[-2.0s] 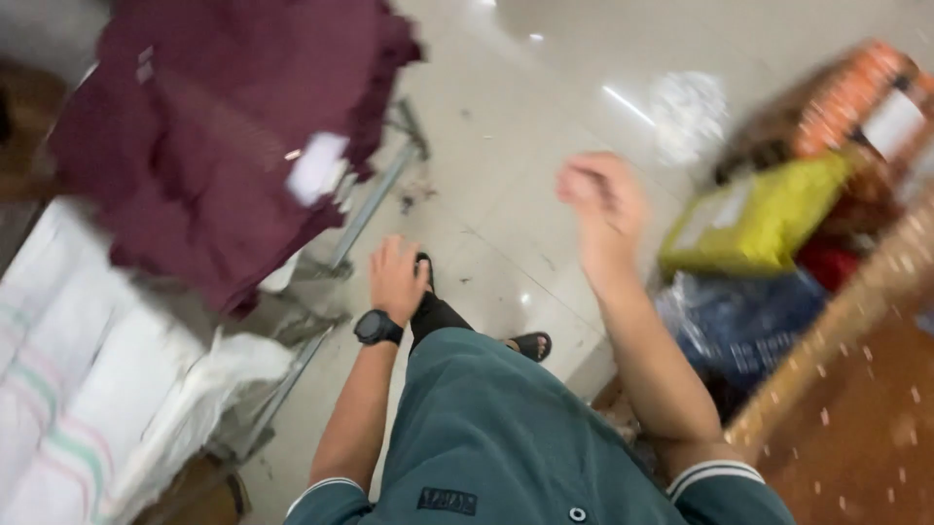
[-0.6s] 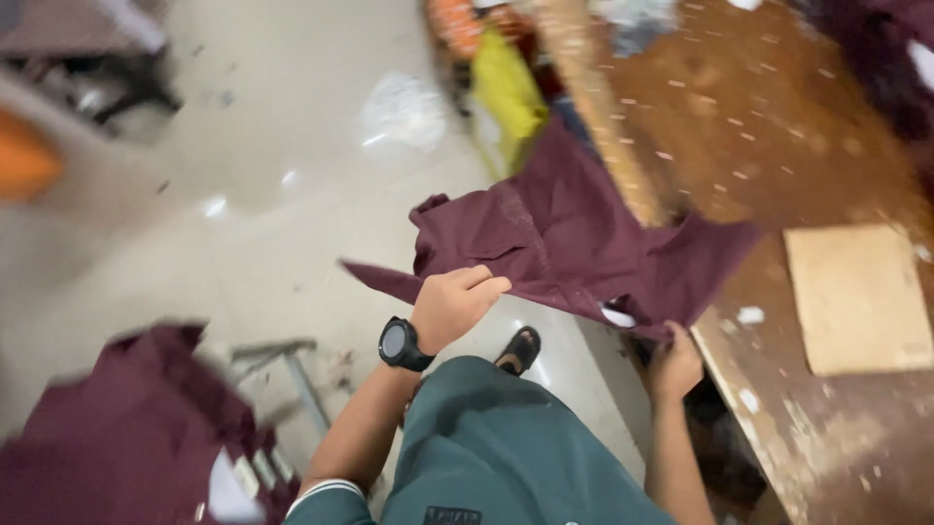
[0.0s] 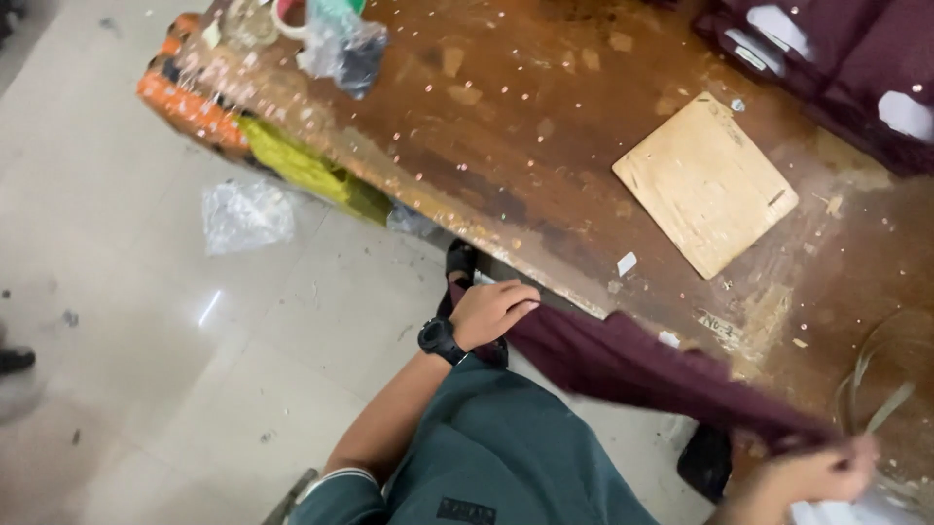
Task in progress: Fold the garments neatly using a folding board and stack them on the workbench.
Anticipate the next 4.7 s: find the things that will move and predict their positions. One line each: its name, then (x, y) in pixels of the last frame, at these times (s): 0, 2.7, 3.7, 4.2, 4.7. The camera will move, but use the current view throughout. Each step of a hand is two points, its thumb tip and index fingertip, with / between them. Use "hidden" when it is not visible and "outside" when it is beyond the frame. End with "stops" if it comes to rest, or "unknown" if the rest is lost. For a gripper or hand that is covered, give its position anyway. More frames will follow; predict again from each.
maroon shirt: (642, 372) (599, 153) (599, 153) (599, 153) (581, 203)
wooden folding board: (705, 185) hidden (482, 124) (468, 106) (468, 106)
left hand: (532, 301)/(536, 297) (448, 154)/(443, 133) (437, 113)/(450, 106) (424, 188)/(428, 182) (400, 231)/(395, 216)

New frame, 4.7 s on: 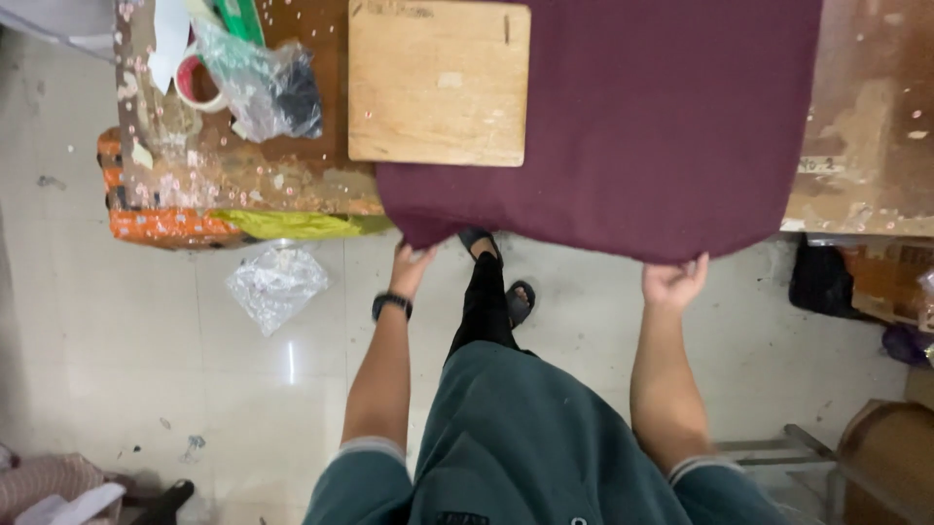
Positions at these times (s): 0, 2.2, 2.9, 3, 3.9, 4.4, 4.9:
maroon shirt: (628, 131) outside outside outside outside outside outside
left hand: (435, 244)/(421, 229) (508, 122)/(513, 94) (504, 125)/(512, 95) (504, 125)/(511, 96) (503, 128)/(511, 97) (504, 85)/(499, 66) outside
right hand: (706, 245)/(695, 234) outside (727, 79)/(732, 80) (735, 80)/(740, 83) (733, 72)/(736, 72) outside/(907, 86) outside

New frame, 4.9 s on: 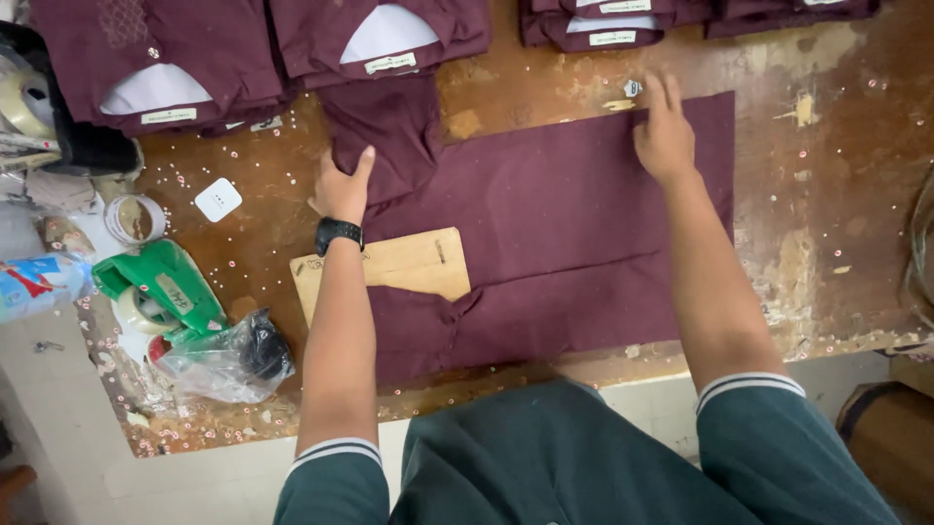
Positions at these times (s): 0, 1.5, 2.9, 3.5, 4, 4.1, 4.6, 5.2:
maroon shirt: (533, 233) (529, 289) (459, 289) (413, 309) (401, 308) (374, 281) (413, 292) (420, 287)
wooden folding board: (387, 270) (387, 270) (387, 270) (387, 270) (306, 333) (388, 365) (497, 379) (499, 381)
left hand: (368, 155)/(337, 156) (486, 334)/(473, 308) (603, 370)/(570, 347) (371, 387)/(371, 371) (347, 423)/(348, 419) (371, 443)/(368, 442) (443, 406)/(432, 398) (424, 382)/(422, 376)
right hand: (643, 133)/(648, 90) (701, 274)/(712, 258) (620, 304)/(600, 301) (332, 337)/(313, 328) (370, 266)/(371, 249) (392, 268)/(386, 263) (496, 277)/(480, 264) (520, 343)/(518, 340)

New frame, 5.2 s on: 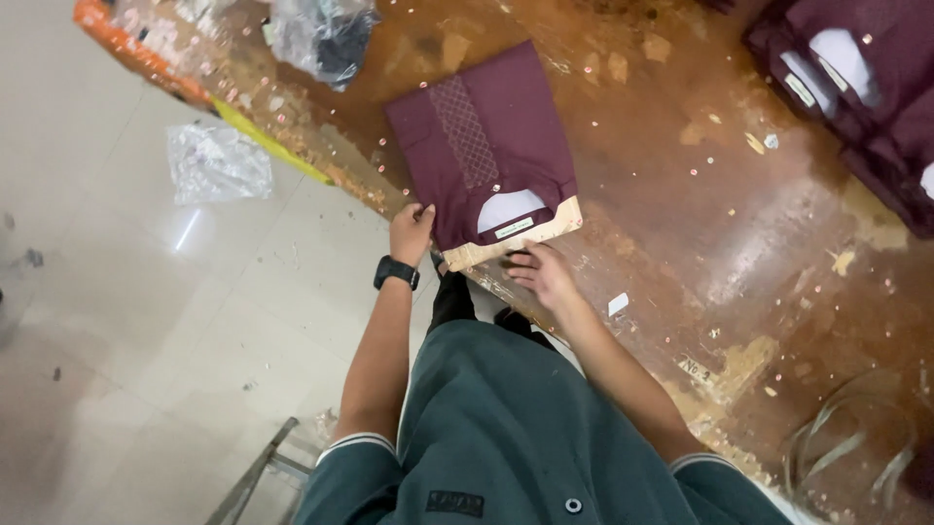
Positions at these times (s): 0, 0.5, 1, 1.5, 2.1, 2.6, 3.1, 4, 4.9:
maroon shirt: (482, 146) (486, 151) (474, 149) (491, 86) outside outside outside hidden hidden
maroon shirt: hidden hidden hidden hidden hidden hidden outside outside (382, 311)
wooden folding board: (514, 241) (623, 329) (735, 124) stops
left hand: (428, 207)/(423, 208) (427, 203)/(424, 208) (416, 191)/(409, 189) (417, 10)/outside (25, 36)/outside (454, 211)/(448, 185) (420, 289)/(406, 263) outside outside
right hand: (532, 244)/(527, 246) (669, 365)/(665, 369) (552, 158)/(577, 145) (530, 83)/(548, 50) outside (488, 228)/(479, 210) (426, 271)/(413, 254) outside (525, 350)/(528, 327)

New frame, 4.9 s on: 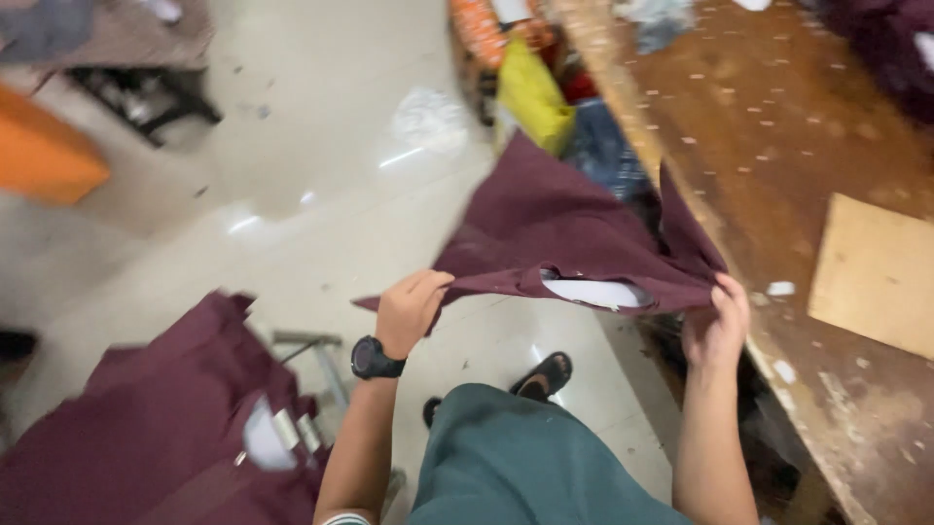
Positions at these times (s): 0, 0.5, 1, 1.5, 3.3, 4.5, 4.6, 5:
maroon shirt: (569, 241) (704, 321) (834, 436) (779, 198) (812, 196) (812, 196) (812, 196) (785, 232)
wooden folding board: (879, 277) (879, 277) (879, 277) (879, 277) outside (703, 124) (707, 111) (707, 111)
left hand: (446, 287)/(455, 279) (741, 245)/(750, 249) (778, 269)/(775, 274) (648, 133)/(643, 121) (812, 232)/(830, 223) (665, 65)/(654, 62) (656, 57)/(642, 59) (594, 171)/(595, 162)
right hand: (711, 289)/(718, 274) (785, 406)/(793, 396) outside (852, 98)/(886, 77) outside (763, 256)/(784, 246) (776, 341)/(787, 347) (730, 329)/(705, 325)

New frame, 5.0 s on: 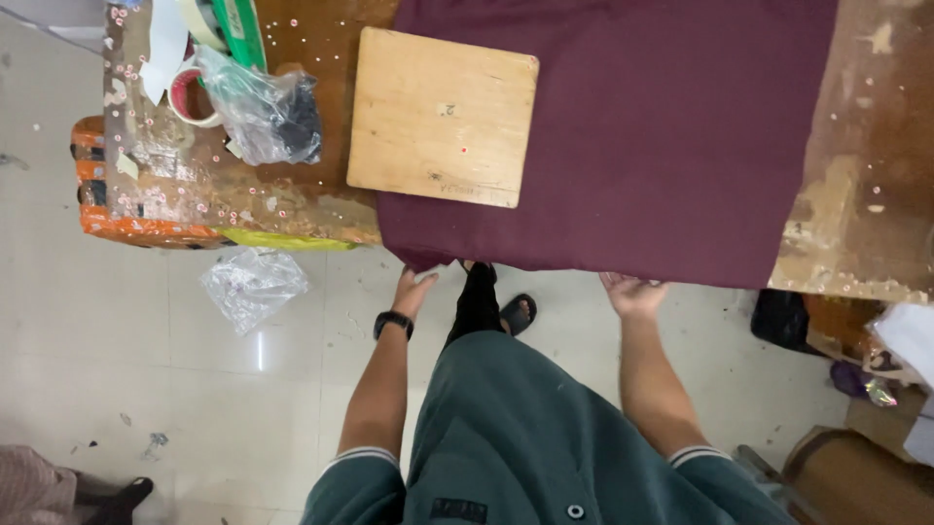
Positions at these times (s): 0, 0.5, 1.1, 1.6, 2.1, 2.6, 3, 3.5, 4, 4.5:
maroon shirt: (628, 146) (635, 127) (624, 95) (624, 75) (610, 56) (597, 131) (597, 141) (588, 140) (572, 134) (561, 135)
left hand: (434, 279)/(422, 257) (417, 170)/(392, 141) (518, 178)/(525, 147) (475, 19)/(473, 18) outside (439, 102)/(435, 72) (537, 152)/(534, 125) (687, 213)/(679, 185) (768, 224)/(763, 220) (602, 215)/(588, 217)
right hand: (674, 275)/(647, 267) (798, 233)/(797, 231) (574, 213)/(586, 182) (792, 96)/(824, 74) (796, 53)/(810, 35) (752, 197)/(781, 168) (698, 203)/(723, 175) (822, 160)/(833, 161) (781, 100)/(787, 90) (686, 130)/(675, 114)

